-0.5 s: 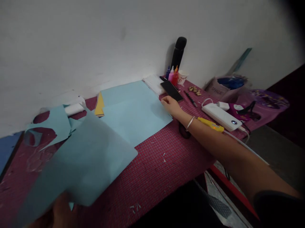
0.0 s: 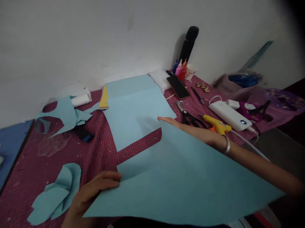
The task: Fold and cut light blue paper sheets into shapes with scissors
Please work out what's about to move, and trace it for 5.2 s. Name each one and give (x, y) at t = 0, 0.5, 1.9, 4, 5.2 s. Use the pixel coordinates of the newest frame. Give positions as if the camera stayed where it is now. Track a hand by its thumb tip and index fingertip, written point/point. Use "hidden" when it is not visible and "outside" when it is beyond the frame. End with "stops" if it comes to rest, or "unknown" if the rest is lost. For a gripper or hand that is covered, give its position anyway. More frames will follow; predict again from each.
light blue paper sheet with notched corner: (183, 181) hidden (150, 154) (145, 156) (151, 151)
right hand: (173, 148)/(159, 119) (183, 141)/(181, 115) (180, 148)/(186, 151) (181, 142)/(178, 141) (176, 181)/(164, 160)

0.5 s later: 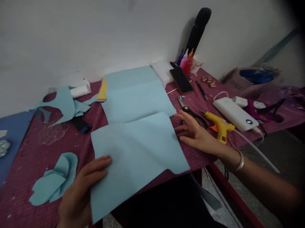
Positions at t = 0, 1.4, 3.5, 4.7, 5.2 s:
right hand: (180, 138)/(180, 111) (176, 145)/(182, 148) (179, 139)/(175, 138) (169, 176)/(159, 155) (138, 196)/(126, 170)

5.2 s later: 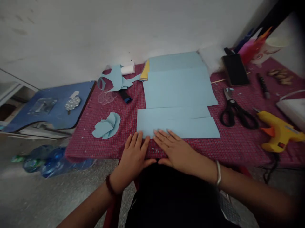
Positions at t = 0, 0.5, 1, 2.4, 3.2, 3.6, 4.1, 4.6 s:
light blue paper sheet with notched corner: (176, 124) (175, 124) (175, 124) (174, 130) (173, 134) (197, 128) (195, 131) (189, 126)
small light blue paper petal: (103, 129) (105, 127) (104, 125) (140, 113) (140, 113) (140, 113) (141, 108) (217, 124)
left hand: (155, 160)/(149, 137) (110, 135)/(106, 124) (100, 127)/(103, 127) (196, 158)/(206, 151) (170, 137)/(171, 124) (178, 147)/(179, 144) (137, 115)/(138, 116) (204, 131)/(216, 122)
right hand: (160, 160)/(155, 137) (199, 154)/(200, 134) (200, 151)/(198, 133) (209, 139)/(205, 133) (229, 130)/(221, 129) (233, 126)/(222, 119) (221, 131)/(212, 122) (231, 131)/(221, 122)

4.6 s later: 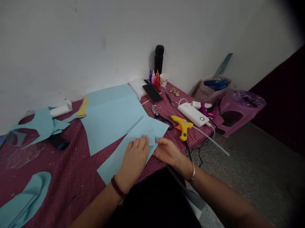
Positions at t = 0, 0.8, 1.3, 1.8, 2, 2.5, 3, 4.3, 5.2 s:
light blue paper sheet with notched corner: (131, 149) (131, 149) (132, 148) (132, 151) (132, 151) (128, 154) (129, 154) (109, 154) (125, 166)
small light blue paper petal: (150, 138) (149, 140) (150, 139) (148, 142) (148, 143) (150, 143) (149, 139) (97, 148) (97, 148)
left hand: (143, 147)/(148, 136) (150, 154)/(152, 151) (150, 154)/(154, 150) (159, 171)/(158, 173) (159, 170)/(156, 173) (154, 166)/(157, 162) (146, 149)/(149, 140) (154, 185)/(154, 181) (111, 197)/(120, 181)
right hand: (156, 141)/(149, 137) (155, 136)/(149, 136) (151, 142)/(149, 138) (150, 143)/(151, 141) (149, 143)/(148, 143) (150, 145)/(150, 142) (153, 137)/(146, 137) (102, 190)/(90, 181) (168, 154)/(158, 155)

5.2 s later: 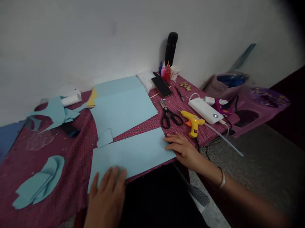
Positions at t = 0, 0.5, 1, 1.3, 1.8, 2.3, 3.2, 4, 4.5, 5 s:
light blue paper sheet with notched corner: (131, 156) (131, 156) (120, 162) (118, 162) (120, 160) (120, 159) (124, 160) (123, 159) (124, 155) (123, 155)
small light blue paper petal: (105, 137) (105, 137) (105, 137) (105, 137) (105, 137) (105, 137) (105, 137) (96, 132) (145, 156) (147, 159)
left hand: (118, 184)/(126, 170) (151, 173)/(152, 164) (149, 177)/(153, 173) (138, 168)/(135, 167) (138, 163)/(138, 161) (136, 163)/(138, 161) (136, 175)/(138, 164) (99, 140)/(96, 146) (143, 158)/(140, 157) (144, 159)/(137, 162)
right hand: (175, 148)/(165, 149) (170, 147)/(168, 133) (151, 165)/(144, 148) (147, 164)/(144, 146) (161, 172)/(148, 163) (160, 173)/(148, 164) (157, 165)/(144, 156) (154, 164)/(146, 148) (158, 167)/(148, 147) (160, 167)/(149, 147)

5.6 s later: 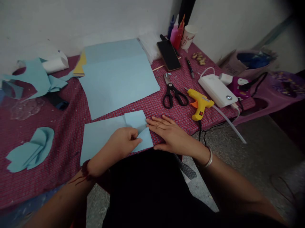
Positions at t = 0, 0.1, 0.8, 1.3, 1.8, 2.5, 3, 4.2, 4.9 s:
light blue paper sheet with notched corner: (116, 134) (116, 134) (115, 135) (116, 135) (115, 136) (114, 139) (115, 139) (112, 138) (107, 135)
small light blue paper petal: (143, 139) (143, 139) (143, 139) (143, 138) (141, 138) (141, 137) (142, 137) (141, 139) (136, 142)
left hand: (141, 139)/(132, 143) (141, 139)/(132, 143) (140, 138)/(134, 143) (139, 137)/(135, 140) (132, 142)/(135, 131) (148, 160)/(150, 148) (150, 159)/(153, 147) (127, 155)/(130, 159) (118, 153)/(122, 156)
right hand: (155, 147)/(145, 127) (155, 147)/(146, 127) (151, 141)/(146, 127) (151, 142)/(146, 127) (151, 141)/(146, 122) (152, 142)/(146, 134) (150, 135)/(143, 125) (152, 148)/(143, 143) (145, 149)/(140, 149)

